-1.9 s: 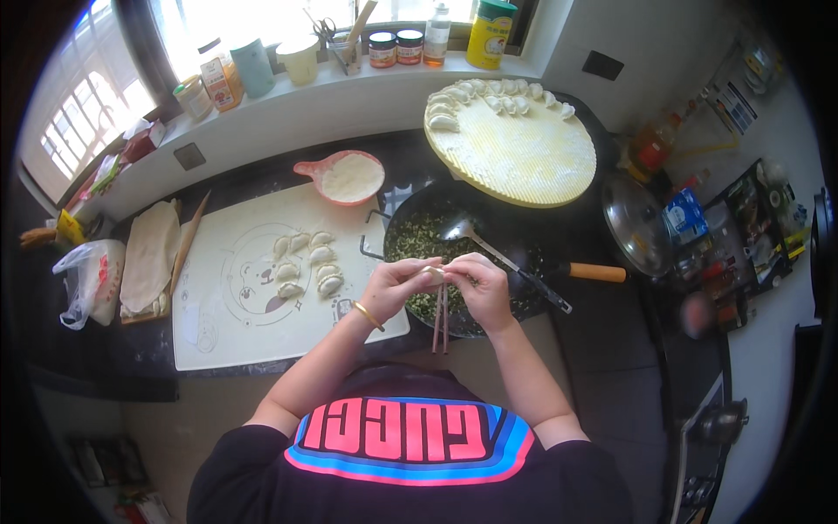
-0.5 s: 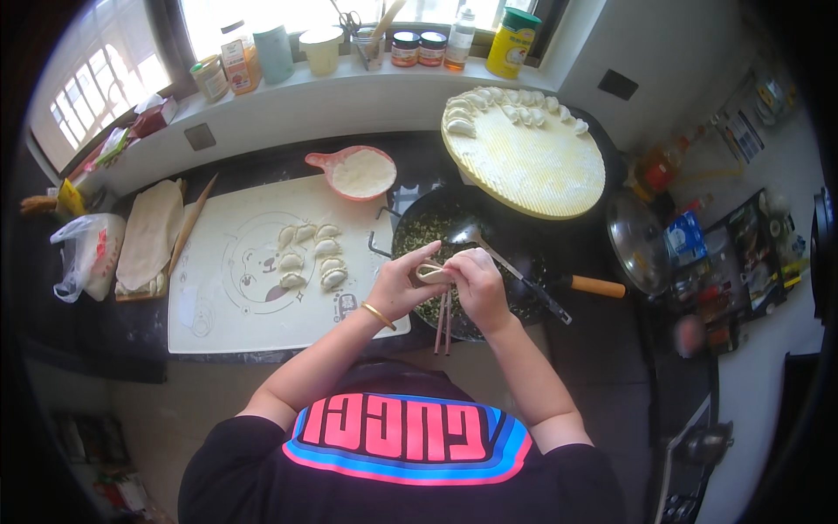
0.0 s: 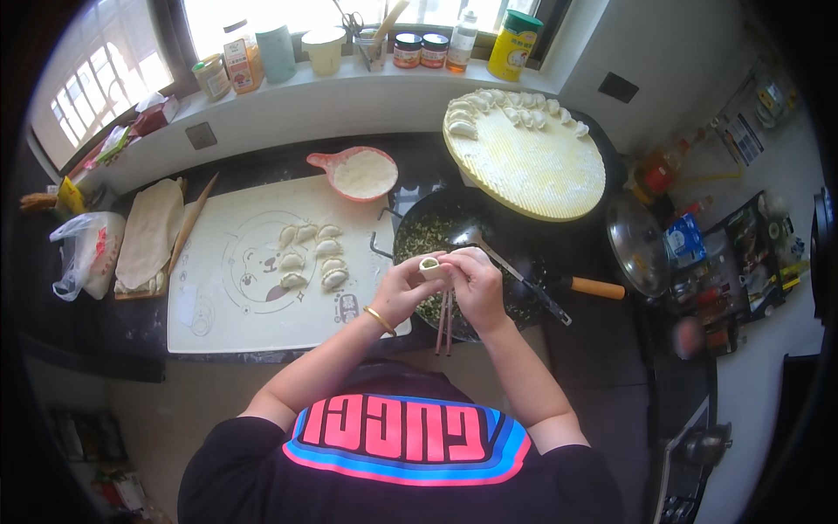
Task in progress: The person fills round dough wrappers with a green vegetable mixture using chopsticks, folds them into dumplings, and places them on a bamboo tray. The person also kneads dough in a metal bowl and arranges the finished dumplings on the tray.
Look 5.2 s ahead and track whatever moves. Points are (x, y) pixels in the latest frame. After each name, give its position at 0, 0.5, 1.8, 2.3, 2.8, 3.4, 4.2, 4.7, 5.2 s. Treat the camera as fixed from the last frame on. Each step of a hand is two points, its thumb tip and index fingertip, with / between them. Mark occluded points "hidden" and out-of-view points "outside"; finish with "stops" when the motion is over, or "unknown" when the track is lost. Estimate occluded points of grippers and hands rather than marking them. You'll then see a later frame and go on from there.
left hand: (444, 284)/(445, 254) (436, 286)/(441, 265) (437, 292)/(430, 242) (435, 295)/(425, 242) (429, 291)/(422, 253) (425, 291)/(421, 249) (428, 294)/(426, 252) (426, 292)/(428, 255) (430, 294)/(432, 257)
right hand: (448, 264)/(448, 261) (440, 272)/(439, 264) (444, 271)/(444, 269) (437, 267)/(437, 261) (430, 269)/(430, 265) (421, 274)/(424, 269) (428, 277)/(430, 273) (435, 277)/(439, 275) (436, 281)/(438, 275)

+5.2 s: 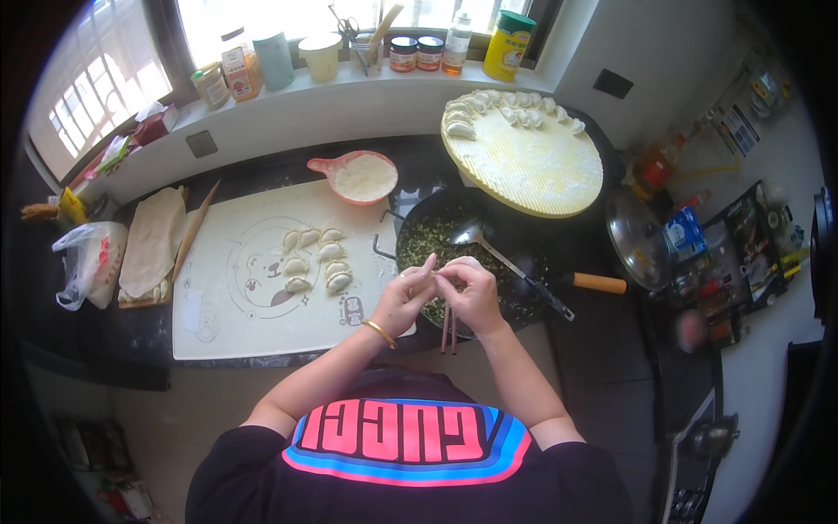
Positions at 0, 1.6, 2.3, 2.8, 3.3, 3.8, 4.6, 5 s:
dumpling: (433, 280) (449, 282) (461, 300) (444, 310) (281, 322) (244, 318) (349, 243) (347, 249)
left hand: (434, 293)/(435, 257) (447, 298)/(451, 265) (440, 265)/(472, 276) (451, 313)/(450, 298) (283, 330)/(282, 316) (244, 328)/(242, 311) (248, 287)/(238, 264) unknown
right hand: (439, 280)/(441, 275) (456, 279)/(459, 280) (475, 280)/(478, 281) (471, 300)/(470, 294) (348, 345)/(349, 342) (269, 337)/(271, 324) (344, 244)/(350, 235) (338, 257)/(346, 244)

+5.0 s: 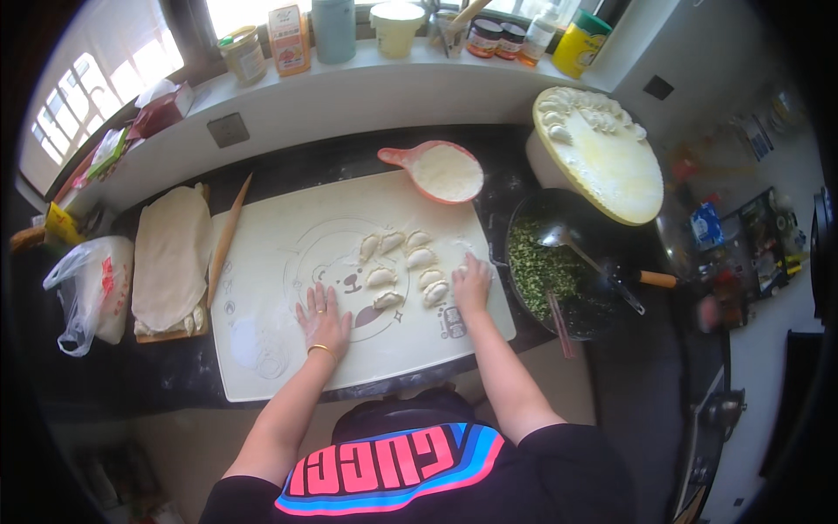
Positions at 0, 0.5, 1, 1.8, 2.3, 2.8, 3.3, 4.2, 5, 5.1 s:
dumpling: (467, 263) (478, 286) (478, 247) (451, 276) (478, 301) (600, 158) (587, 111) (262, 390) stops
right hand: (456, 272)/(466, 258) (466, 297)/(473, 287) (469, 250)/(475, 240) (451, 278)/(455, 268) (477, 291)/(474, 285) (597, 152)/(598, 145) (586, 112)/(588, 104) (646, 166)/(653, 163) (672, 196)/(661, 191) (680, 202)/(667, 195)

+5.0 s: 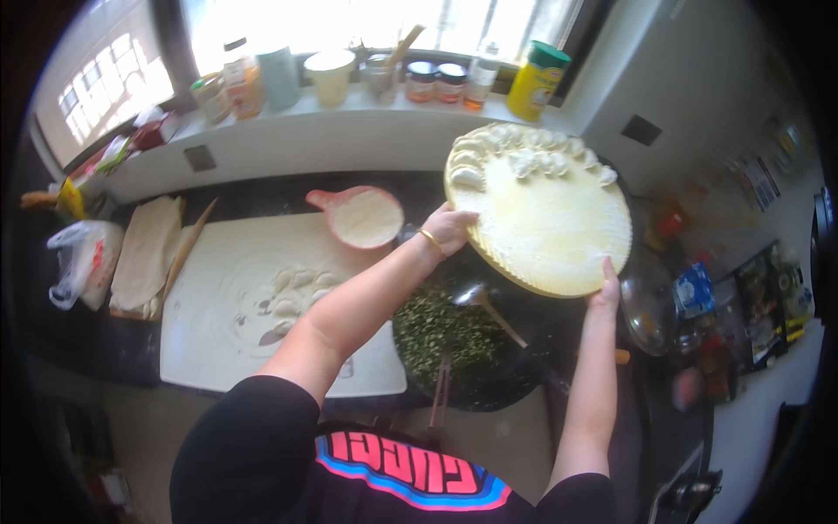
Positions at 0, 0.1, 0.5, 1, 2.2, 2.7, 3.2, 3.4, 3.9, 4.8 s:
round bamboo tray: (538, 210) (529, 207) (295, 303) (208, 389) (210, 377) (209, 378) (211, 376) stops
dumpling: (287, 327) (287, 327) hidden hidden (275, 345) (209, 337) stops
dumpling: (284, 308) (284, 308) (284, 308) (284, 308) (284, 308) (284, 308) (284, 308) (284, 308) (283, 315) (243, 332)
left hand: (476, 215)/(480, 196) (448, 230)/(454, 205) (188, 413)/(187, 371) (164, 453)/(160, 428) (160, 424)/(161, 408) (163, 428)/(162, 413) (171, 431)/(168, 415) (173, 431)/(170, 415) (180, 436)/(177, 419) (181, 437)/(177, 421)
right hand: (607, 255)/(598, 249) (608, 263)/(596, 254) (386, 382)/(389, 352) (241, 425)/(243, 413) (259, 355)/(258, 345) (193, 344)/(195, 336) (212, 337)/(213, 321) (253, 330)/(247, 313) (254, 328)/(260, 317) (289, 365)/(282, 351)

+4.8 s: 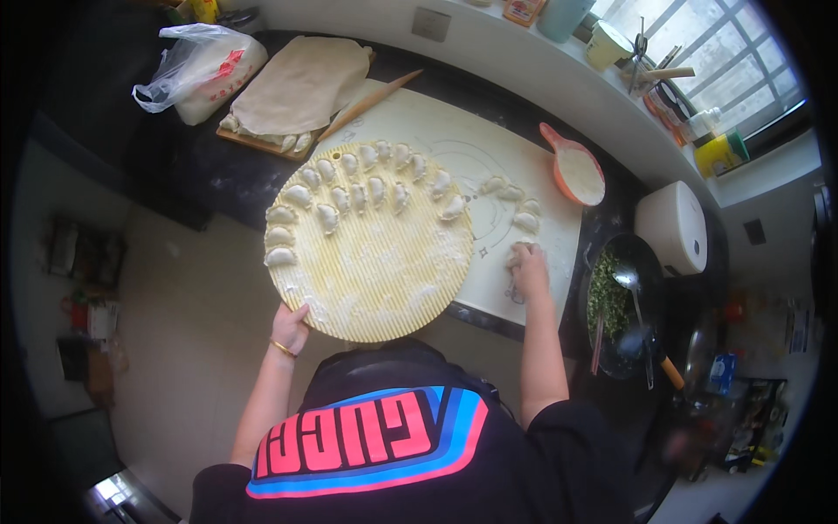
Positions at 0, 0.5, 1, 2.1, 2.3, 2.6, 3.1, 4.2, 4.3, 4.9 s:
round bamboo tray: (369, 241) (366, 246) (355, 251) (355, 248) (361, 245) (368, 240) hidden (365, 244) (367, 243) (374, 238)
dumpling: (515, 257) (492, 250) (326, 250) (312, 241) stops
dumpling: (524, 242) (524, 242) (524, 242) (524, 242) (523, 242) (523, 242) (512, 242) (418, 208) stops
right hand: (513, 263)/(512, 248) (490, 251)/(497, 241) (320, 257)/(323, 244) (380, 239)/(382, 219) (500, 236)/(517, 223) (516, 244)/(535, 232) (502, 246)/(509, 234) (413, 211)/(420, 200) (415, 206)/(422, 196) (521, 222)/(541, 217)

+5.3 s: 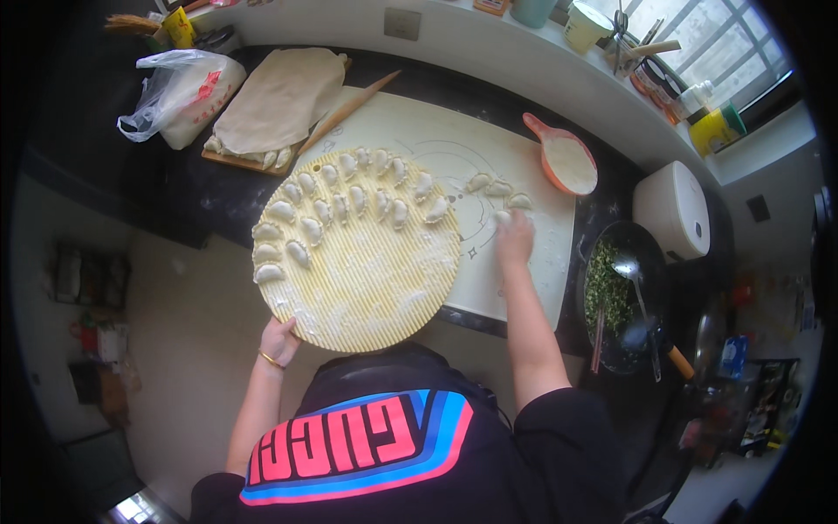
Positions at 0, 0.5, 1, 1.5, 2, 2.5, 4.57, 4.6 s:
round bamboo tray: (356, 250) (352, 254) (336, 265) (323, 275) (319, 275) (324, 267) stops
dumpling: (504, 217) (512, 235) (354, 258) (304, 291) (276, 297) stops
dumpling: (520, 202) (520, 202) (520, 202) (520, 202) (520, 202) (520, 202) (304, 286) (305, 285)
left hand: (294, 321)/(294, 300) (291, 320)/(292, 298) (284, 326)/(286, 306) stops
right hand: (502, 228)/(517, 215) (509, 237)/(515, 229) (335, 269)/(339, 256) (293, 311)/(283, 300) (261, 315)/(248, 306) (297, 292)/(286, 276) (283, 268)/(291, 255) (283, 267)/(292, 256)

